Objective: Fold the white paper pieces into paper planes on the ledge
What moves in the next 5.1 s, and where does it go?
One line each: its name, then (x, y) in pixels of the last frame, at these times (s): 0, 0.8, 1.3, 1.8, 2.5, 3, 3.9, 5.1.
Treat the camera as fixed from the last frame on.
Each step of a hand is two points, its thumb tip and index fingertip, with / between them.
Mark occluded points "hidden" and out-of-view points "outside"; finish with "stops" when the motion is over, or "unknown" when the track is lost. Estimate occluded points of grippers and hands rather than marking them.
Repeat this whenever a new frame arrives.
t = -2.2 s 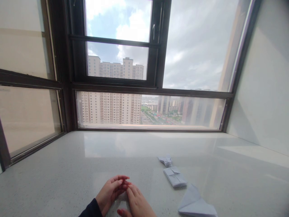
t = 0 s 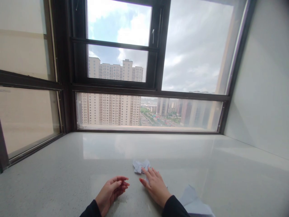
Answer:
pile of folded white paper pieces: (148, 180) (141, 196) (141, 196) (123, 188) (129, 186) (133, 191) (130, 191) (128, 192)
small folded white paper pieces: (141, 166) (124, 174) (124, 174) (114, 170) hidden hidden hidden hidden
stack of white paper planes: (195, 204) (195, 204) (153, 196) (129, 192) hidden hidden hidden hidden
left hand: (124, 182)/(126, 180) (124, 182)/(126, 179) (124, 182)/(126, 180) (116, 173)/(120, 171) (124, 187)/(128, 171) (126, 193)/(131, 176) (118, 188)/(127, 181) (122, 186)/(127, 175)
right hand: (141, 181)/(142, 170) (182, 181)/(183, 166) unknown

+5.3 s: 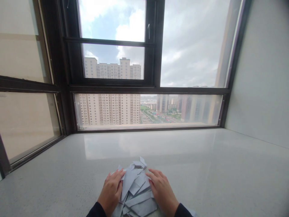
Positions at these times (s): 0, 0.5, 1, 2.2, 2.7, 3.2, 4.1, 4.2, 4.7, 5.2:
pile of folded white paper pieces: (135, 190) (137, 189) (135, 188) (136, 188) (136, 188) (136, 187) (131, 183) (128, 183) (127, 185) (119, 181)
left hand: (119, 185)/(127, 173) (130, 195)/(134, 183) (124, 186)/(127, 174) (130, 194)/(133, 178) (131, 196)/(134, 180) (131, 189)/(133, 176) (140, 208)/(140, 186) (136, 202)/(136, 184) (122, 185)/(129, 176) (143, 213)/(150, 202)
right hand: (148, 181)/(142, 176) (147, 184)/(142, 178) (145, 187)/(143, 176) (147, 191)/(147, 173) (157, 200)/(144, 178) (146, 177)/(143, 170) (142, 181)/(142, 168) (142, 184)/(142, 169) (145, 175)/(146, 166) (137, 158)/(138, 157)

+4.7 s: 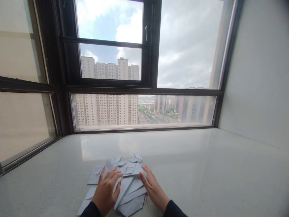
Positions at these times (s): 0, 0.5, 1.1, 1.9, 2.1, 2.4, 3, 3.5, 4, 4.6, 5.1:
pile of folded white paper pieces: (123, 186) (115, 181) (94, 183) stops
left hand: (118, 186)/(125, 176) (138, 212)/(145, 201) (107, 184)/(113, 182) (129, 202)/(134, 186) (127, 195)/(129, 182) (125, 189)/(127, 182) (131, 199)/(132, 207) stops
right hand: (141, 175)/(142, 167) (133, 159)/(134, 157) (113, 165)/(112, 166) (143, 181)/(141, 168) (144, 179)/(140, 168) (142, 183)/(136, 182) (143, 195)/(142, 203) (142, 198)/(142, 202) (142, 198)/(142, 205) (142, 198)/(141, 206) (142, 199)/(140, 207)

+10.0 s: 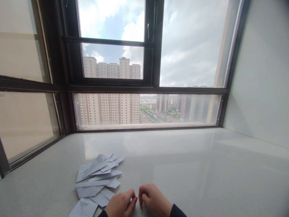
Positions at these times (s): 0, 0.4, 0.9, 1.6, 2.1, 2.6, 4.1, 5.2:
pile of folded white paper pieces: (98, 182) (98, 182) (98, 182) (98, 182) (98, 182) (98, 182) (98, 182) (107, 183)
left hand: (135, 199)/(135, 206) (135, 199)/(135, 206) (135, 199)/(135, 206) (135, 200)/(135, 206) (134, 199)/(135, 205) (134, 199)/(134, 205) (135, 200)/(135, 206) (110, 169)/(110, 163)

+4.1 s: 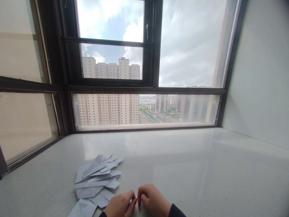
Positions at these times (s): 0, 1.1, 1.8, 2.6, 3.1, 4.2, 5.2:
pile of folded white paper pieces: (97, 183) (106, 184) (125, 182) (122, 182) stops
left hand: (134, 200)/(134, 206) (109, 169)/(109, 164) (125, 161)/(125, 155) (133, 180)/(135, 191) (140, 189)/(141, 202) (136, 182)/(140, 191) (104, 164)/(106, 162)
right hand: (144, 198)/(136, 206) (144, 199)/(136, 207) (145, 197)/(137, 206) (141, 182)/(138, 176) (142, 177)/(140, 177) (146, 171)/(138, 176) (143, 183)/(137, 181)

